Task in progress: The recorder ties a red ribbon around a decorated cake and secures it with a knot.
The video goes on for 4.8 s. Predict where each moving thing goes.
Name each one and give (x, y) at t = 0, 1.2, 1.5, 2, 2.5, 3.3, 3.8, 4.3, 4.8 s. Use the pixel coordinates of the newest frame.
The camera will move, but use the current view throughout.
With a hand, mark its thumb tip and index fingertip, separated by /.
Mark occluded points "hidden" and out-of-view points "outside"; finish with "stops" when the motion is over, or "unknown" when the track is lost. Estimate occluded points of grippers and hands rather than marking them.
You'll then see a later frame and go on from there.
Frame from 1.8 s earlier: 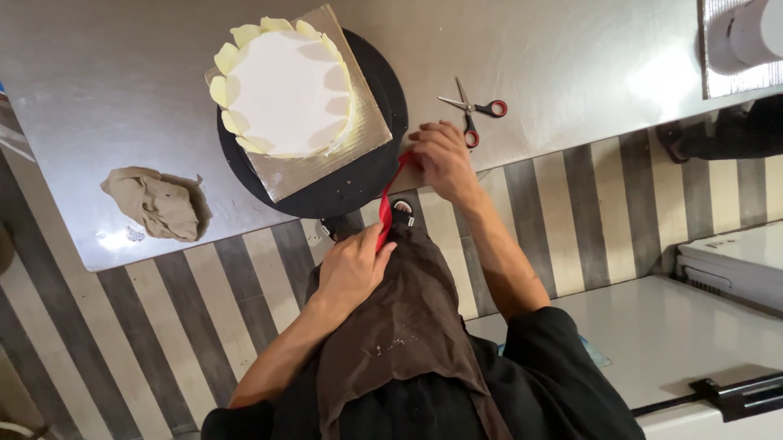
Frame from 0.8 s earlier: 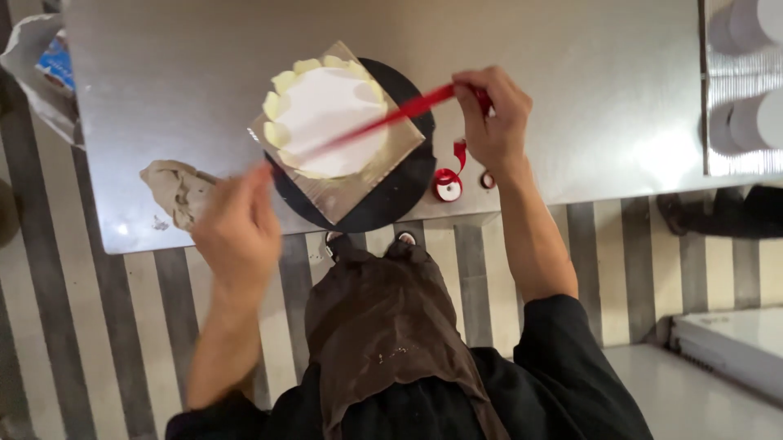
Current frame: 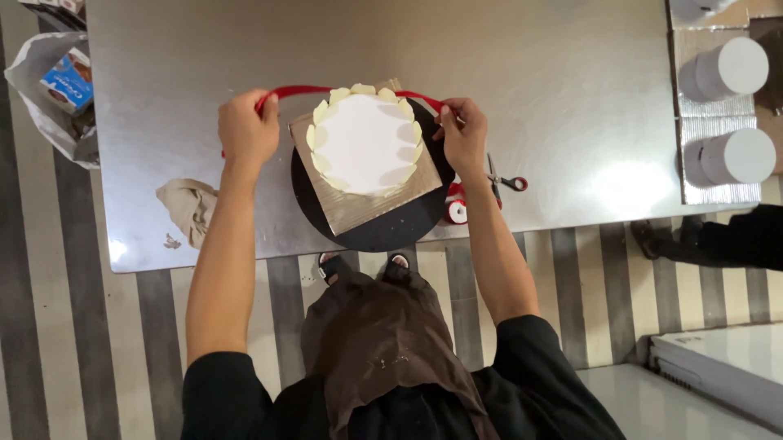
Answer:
red ribbon: (306, 90) (446, 168) (442, 181) (429, 194) (398, 214) (401, 207) stops
left hand: (273, 96)/(273, 105) (338, 201)/(338, 199) (349, 213)/(345, 214) (359, 217)/(355, 219) (393, 210)/(389, 217) (397, 210)/(401, 221) (396, 210)/(400, 221) (395, 211)/(399, 220) (388, 201)/(394, 211)
right hand: (446, 104)/(443, 106) (453, 186)/(451, 183) (445, 194)/(445, 188) (431, 216)/(431, 210) (406, 225)/(407, 213) (403, 234)/(406, 225) (410, 219)/(414, 205) (413, 220)/(413, 203) (411, 214)/(414, 214)

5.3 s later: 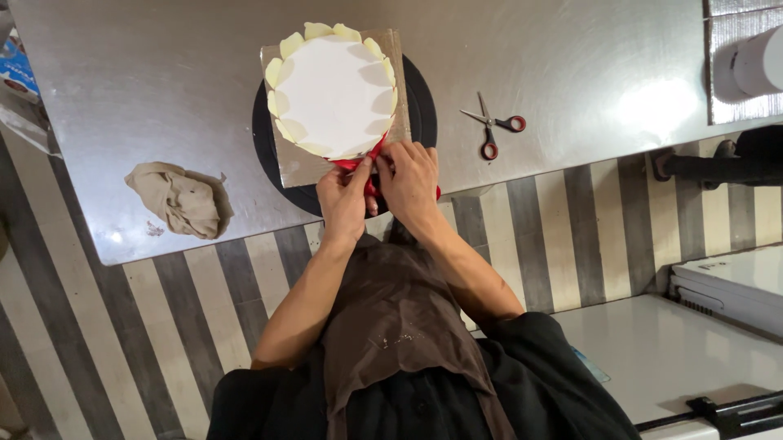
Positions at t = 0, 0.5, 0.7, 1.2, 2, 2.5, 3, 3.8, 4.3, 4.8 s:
red ribbon: (365, 160) (364, 162) (361, 163) (356, 165) (365, 159) (361, 163) (343, 169) (326, 162) (324, 163) (341, 170)
left hand: (366, 159)/(370, 170) (364, 164)/(364, 167) (365, 164)/(370, 165) (367, 168)/(371, 163) (365, 171)/(363, 159) (359, 175)/(358, 165) (340, 178)/(331, 173) (323, 172)/(320, 161) (312, 168)/(308, 164) (338, 174)/(334, 166)
right hand: (379, 158)/(382, 156) (385, 160)/(384, 153) (374, 161)/(378, 153) (370, 165)/(374, 155) (376, 170)/(375, 162) (381, 170)/(375, 161) (358, 175)/(350, 170) (356, 176)/(333, 172) (361, 169)/(353, 167) (361, 169)/(357, 165)

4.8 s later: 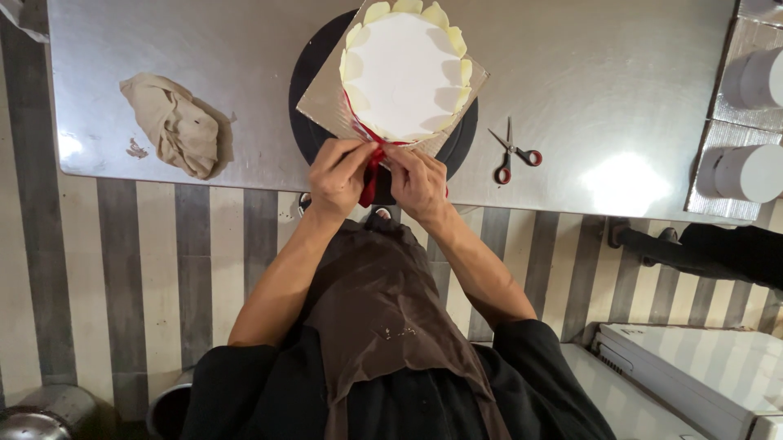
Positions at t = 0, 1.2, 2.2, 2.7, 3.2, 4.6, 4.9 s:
red ribbon: (376, 147) (376, 148) (393, 151) (396, 150) (395, 153) (392, 149) (395, 147)
left hand: (370, 150)/(372, 141) (369, 147)/(372, 141) (386, 162)/(389, 156) (388, 155)/(392, 145) (386, 155)/(394, 150) (381, 169)/(358, 148) (380, 168)/(374, 167)
right hand: (393, 153)/(394, 147) (395, 152)/(396, 149) (405, 155)/(405, 148) (405, 150)/(422, 154) (403, 158)/(427, 145) (517, 169)/(547, 154) (517, 174)/(528, 164)

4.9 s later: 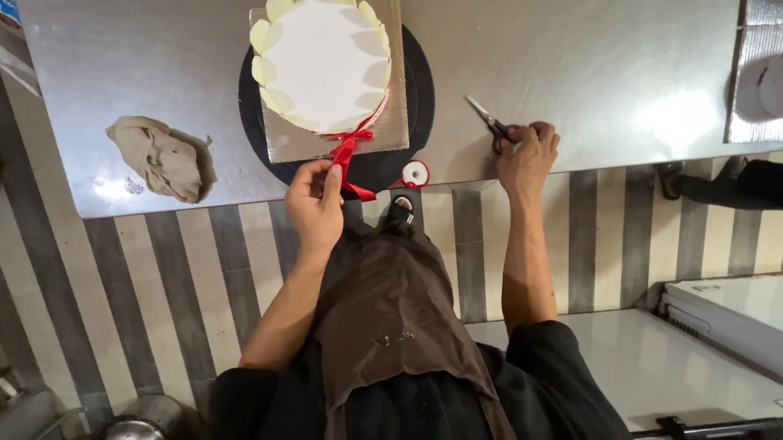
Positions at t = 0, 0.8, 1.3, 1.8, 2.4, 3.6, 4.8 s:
white cake with petals on square board: (323, 65) (323, 65) (323, 65) (323, 65) (323, 65) (335, 71) outside
red ribbon: (350, 143) (346, 144) (343, 145) (344, 144) (348, 142) (350, 151) outside
red and black scissors: (493, 123) (452, 197) (357, 202) (349, 206) (499, 138) stops
left hand: (337, 167)/(334, 167) (329, 167)/(332, 171) (323, 165)/(332, 177) (316, 169)/(324, 174) (324, 168)/(311, 157) (283, 144)/(261, 116) (485, 408)/(506, 394)
right hand: (503, 143)/(513, 130) (459, 218)/(435, 208) (375, 216)/(368, 239) (362, 233)/(363, 239) (488, 159)/(526, 140) (385, 146)/(411, 132) outside

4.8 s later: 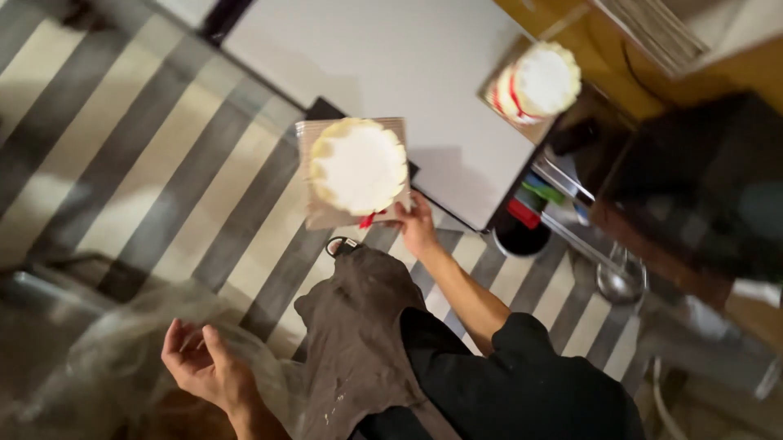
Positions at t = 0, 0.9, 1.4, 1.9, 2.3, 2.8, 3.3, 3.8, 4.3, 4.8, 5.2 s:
white cake with petals on square board: (357, 169) (491, 148) (491, 148) (491, 148) (491, 148) hidden hidden hidden hidden hidden hidden
red ribbon: (368, 220) (466, 173) (469, 165) (469, 165) (469, 165) hidden hidden hidden hidden hidden hidden
left hand: (207, 325)/(177, 321) (250, 285)/(223, 273) outside (199, 405)/(179, 403) (238, 353)/(214, 347) outside outside outside outside outside outside
right hand: (396, 203)/(398, 191) (493, 194)/(502, 190) (390, 168)/(408, 150) (418, 101)/(453, 94) (334, 78)/(365, 57) (160, 345)/(126, 339) outside outside outside outside outside

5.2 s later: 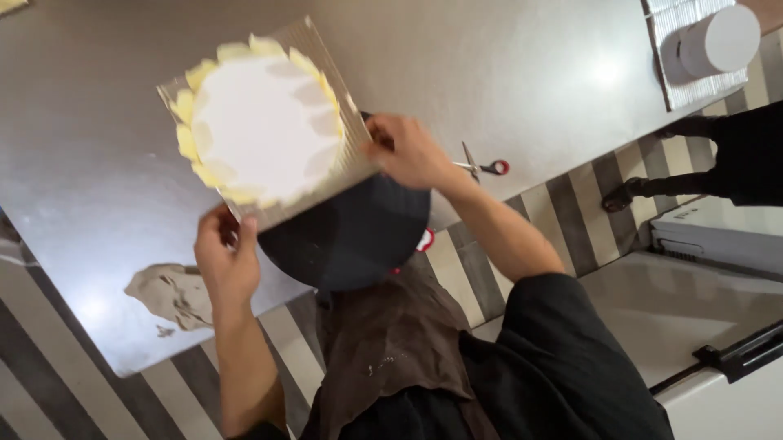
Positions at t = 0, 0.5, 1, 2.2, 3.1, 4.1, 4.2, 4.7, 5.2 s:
white cake with petals on square board: (262, 125) (327, 200) (330, 223) stops
red ribbon spool: (425, 240) (425, 240) (434, 234) (464, 245) stops
red ribbon: (387, 265) (387, 265) (409, 238) (431, 242) (394, 161) (409, 187) (409, 196) (413, 199) (390, 240)
left hand: (250, 218)/(236, 206) (306, 275)/(286, 278) (417, 246)/(403, 232) (396, 322)/(395, 310) (232, 185)/(235, 183) (292, 287)/(301, 279) (302, 290)/(308, 284) (296, 283)/(297, 278) (322, 291)/(319, 287)
right hand: (363, 147)/(366, 142) (431, 196)/(439, 184) (434, 247)/(442, 218) (468, 165)/(444, 159) (428, 185)/(417, 173) (424, 207)/(426, 201) (421, 220)/(424, 214) (444, 231)/(443, 227) (399, 273)/(398, 264)

